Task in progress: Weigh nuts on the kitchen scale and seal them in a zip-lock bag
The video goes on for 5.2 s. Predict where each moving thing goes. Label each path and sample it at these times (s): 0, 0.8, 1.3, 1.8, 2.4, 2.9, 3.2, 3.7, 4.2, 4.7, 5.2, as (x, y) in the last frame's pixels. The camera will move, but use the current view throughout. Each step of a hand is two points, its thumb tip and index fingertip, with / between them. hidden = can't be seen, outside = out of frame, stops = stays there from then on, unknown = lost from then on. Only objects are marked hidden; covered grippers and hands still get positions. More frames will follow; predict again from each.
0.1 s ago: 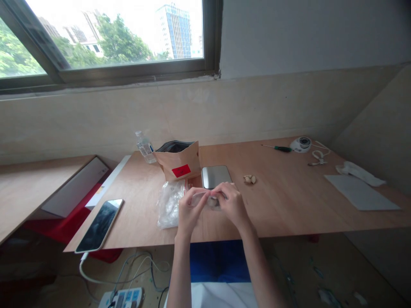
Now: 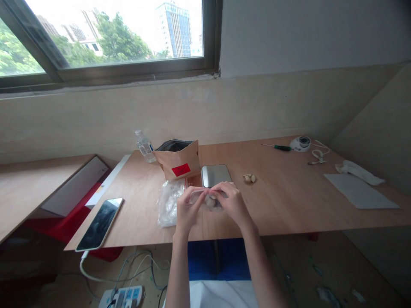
left hand: (206, 193)/(208, 193) (194, 189)/(197, 189) (195, 189)/(197, 190) (195, 189)/(197, 191) (199, 189)/(201, 189) (204, 191)/(205, 190) (205, 190)/(206, 189) (209, 189)/(210, 188) (205, 189)/(209, 193) (202, 187)/(208, 187) (199, 189)/(202, 189)
right hand: (212, 191)/(211, 195) (222, 184)/(221, 185) (223, 186)/(221, 185) (223, 186)/(222, 187) (217, 187)/(217, 188) (213, 191)/(214, 194) (214, 188)/(215, 192) (211, 186)/(211, 189) (216, 185)/(213, 190) stops

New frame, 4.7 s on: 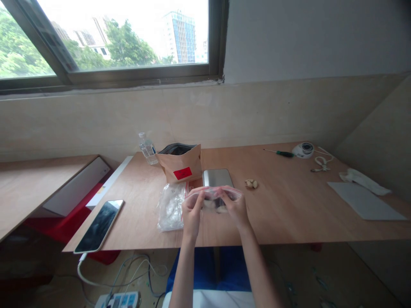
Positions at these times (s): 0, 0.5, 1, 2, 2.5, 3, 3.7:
clear zip-lock bag of nuts: (213, 201) (212, 202) (212, 202) (212, 203) (208, 203) (211, 202) (280, 204)
left hand: (204, 192)/(210, 192) (201, 193)/(204, 193) (199, 194)/(199, 192) (201, 196)/(200, 194) (199, 194)/(198, 193) (195, 192)/(197, 193) (179, 187)/(190, 190)
right hand: (218, 189)/(215, 194) (218, 189)/(216, 195) (219, 189)/(216, 195) (220, 190)/(215, 194) (213, 195)/(212, 195) (224, 189)/(219, 192) (295, 185)/(291, 196)

